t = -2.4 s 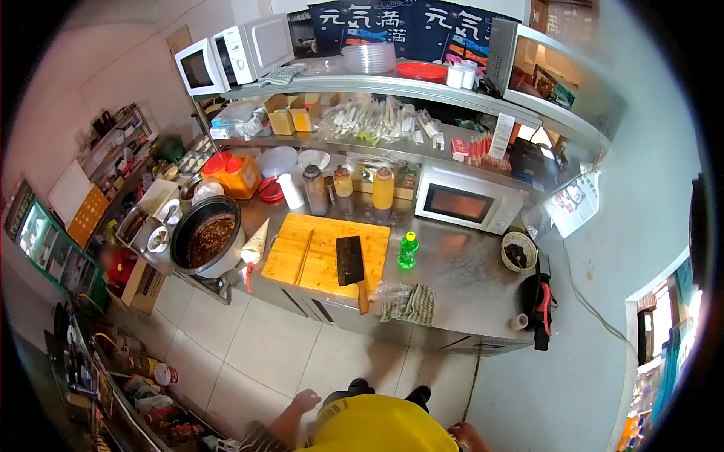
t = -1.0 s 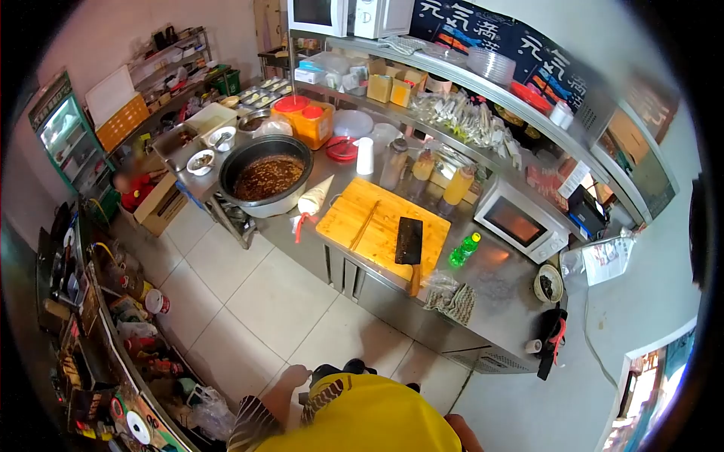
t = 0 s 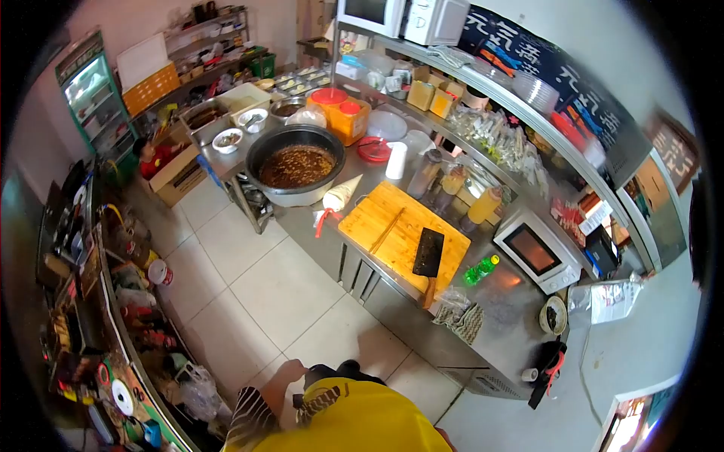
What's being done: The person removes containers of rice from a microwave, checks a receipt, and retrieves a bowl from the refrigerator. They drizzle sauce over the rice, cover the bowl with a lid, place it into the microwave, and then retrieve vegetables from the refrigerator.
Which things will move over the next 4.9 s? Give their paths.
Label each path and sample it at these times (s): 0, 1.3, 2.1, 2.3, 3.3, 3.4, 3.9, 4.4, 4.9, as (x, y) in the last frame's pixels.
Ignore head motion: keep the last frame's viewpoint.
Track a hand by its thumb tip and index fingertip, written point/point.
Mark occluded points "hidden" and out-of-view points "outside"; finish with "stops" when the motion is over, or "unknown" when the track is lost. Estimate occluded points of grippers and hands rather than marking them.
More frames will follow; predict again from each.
left hand: (308, 368)/(300, 369) (182, 337)/(183, 343) (144, 278)/(146, 276) (136, 259)/(136, 259) (117, 180)/(118, 183) (117, 168)/(118, 171) (118, 164)/(119, 167) (119, 178)/(120, 182) (118, 178)/(118, 180)
right hand: (424, 430)/(423, 431) (260, 284)/(270, 285) (176, 194)/(182, 194) (170, 191)/(178, 191) (154, 142)/(158, 146) (156, 146)/(160, 150) (143, 171)/(145, 175) (140, 158)/(142, 160) (138, 158)/(141, 162)

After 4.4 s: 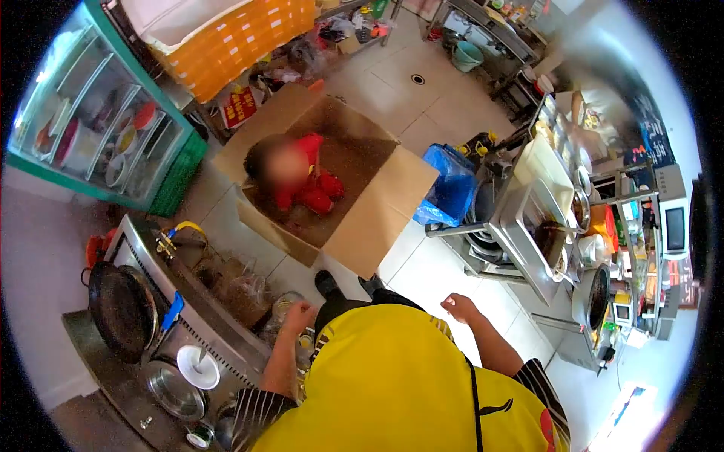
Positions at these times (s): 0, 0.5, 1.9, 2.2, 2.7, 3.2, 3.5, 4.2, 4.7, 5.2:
left hand: (314, 309)/(310, 308) (314, 311)/(315, 317) (444, 289)/(436, 284) (413, 288)/(404, 284) (454, 284)/(446, 278) (509, 342)/(506, 336) (513, 328)/(512, 322) (552, 344)/(551, 342) (548, 347)/(546, 343) (547, 373)/(545, 369)
right hand: (442, 304)/(447, 306) (452, 314)/(456, 315) (480, 377)/(474, 382) (492, 372)/(484, 378) (480, 396)/(476, 397) (487, 420)/(479, 424) (472, 420)/(465, 423) (527, 422)/(521, 424) (514, 424)/(508, 426) (511, 431)/(506, 432)

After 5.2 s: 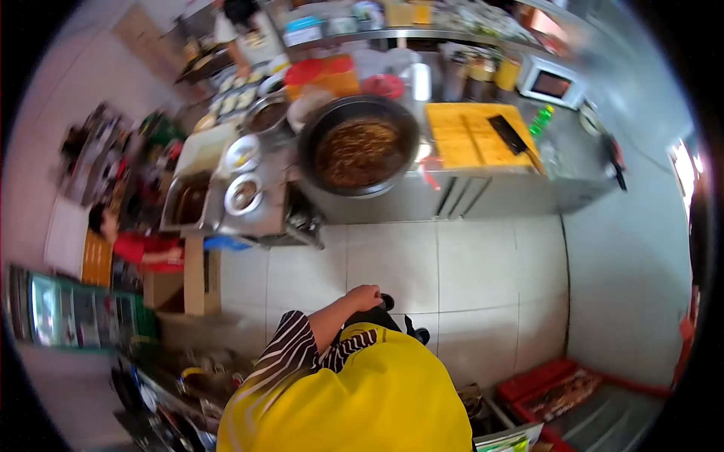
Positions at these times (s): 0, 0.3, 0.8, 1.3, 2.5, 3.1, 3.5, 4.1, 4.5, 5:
left hand: (379, 301)/(376, 297) (328, 347)/(320, 348) (340, 314)/(335, 313) (373, 273)/(369, 271) (447, 294)/(444, 291) (483, 305)/(481, 303) (483, 301)/(482, 300) (449, 318)/(440, 310) (428, 298)/(421, 289) (512, 251)/(507, 246)
right hand: (451, 402)/(450, 404) (499, 373)/(497, 375) (455, 377)/(455, 378) (415, 411)/(415, 414) (431, 421)/(426, 421) (432, 425)/(423, 424) (431, 422)/(422, 421) (432, 415)/(426, 417) (463, 406)/(457, 409) (521, 362)/(516, 366)

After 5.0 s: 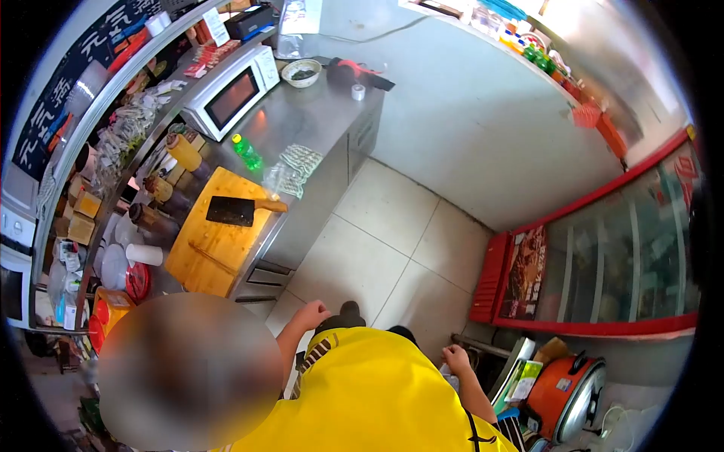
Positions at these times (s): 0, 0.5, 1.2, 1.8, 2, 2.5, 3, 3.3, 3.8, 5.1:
green patterned rolling mat with plastic wrap: (294, 169) (294, 169) (291, 168) (287, 161) (291, 158) (291, 165) (279, 158) stops
left hand: (329, 313)/(322, 310) (301, 269)/(297, 268) (304, 181)/(297, 184) (293, 159)/(282, 157) (279, 158)/(272, 158) (268, 169)/(264, 169) (280, 156)/(277, 153) (286, 161)/(281, 157) stops
right hand: (444, 350)/(444, 354) (401, 240)/(407, 244) (288, 154)/(291, 152) (299, 157)/(293, 154) (297, 144)/(294, 140) (294, 143)/(292, 140) (296, 158)/(294, 154) (298, 158)/(298, 158) (296, 161)/(296, 157) (287, 155)/(283, 152)

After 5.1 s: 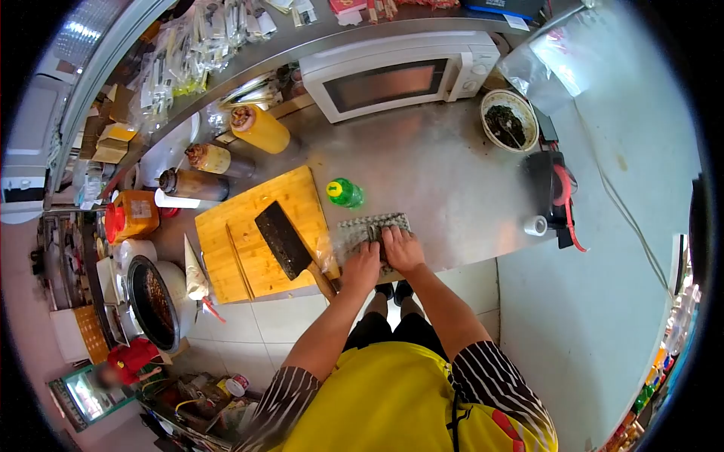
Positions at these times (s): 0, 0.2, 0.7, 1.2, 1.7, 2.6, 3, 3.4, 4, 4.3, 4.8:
left hand: (377, 260)/(374, 252) (380, 259)/(373, 251) (376, 256)/(372, 247) (372, 265)/(372, 257) (352, 315)/(356, 309) unknown
right hand: (388, 242)/(388, 232) (389, 244)/(387, 232) (399, 263)/(401, 254) (416, 284)/(419, 280) (472, 329)/(482, 323) (525, 336)/(528, 335) (515, 321)/(518, 315) (540, 225)/(537, 215) unknown

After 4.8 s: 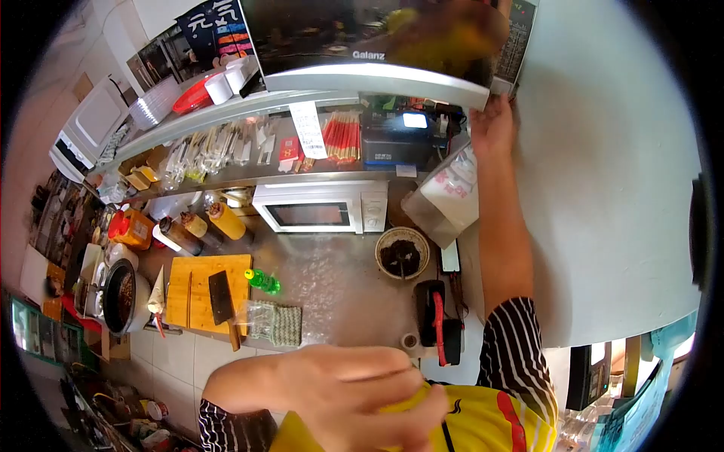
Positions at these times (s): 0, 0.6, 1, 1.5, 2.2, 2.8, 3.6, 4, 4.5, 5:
dark mirrored Galanz microwave door: (376, 38) (168, 128) (152, 131) (143, 139) (143, 139) (143, 139) (346, 75) (363, 39) stops
clear plastic container of rice: hidden (366, 30) (346, 37) (347, 28) (286, 260) (240, 314) (229, 278) (268, 286) (267, 299) (277, 326)
clear plastic container of rice: hidden hidden hidden hidden (356, 21) (366, 15) (385, 316) (375, 325) (288, 307) (277, 320)
left hand: (425, 419)/(436, 418) (285, 287)/(189, 258) (215, 286)/(140, 273) (246, 286)/(223, 268) (264, 280)/(263, 262) (222, 331)/(222, 307) (196, 294)/(241, 257) (257, 301)/(260, 277) (243, 317)/(271, 301) (280, 329)/(286, 305)
right hand: (504, 94)/(491, 92) (431, 60)/(425, 65) (386, 33)/(392, 42) (395, 17)/(397, 30) (368, 49)/(389, 60) (392, 3)/(395, 12) (429, 298)/(419, 295) (425, 305)/(420, 297) (317, 276)/(326, 272) (297, 294)/(311, 271)

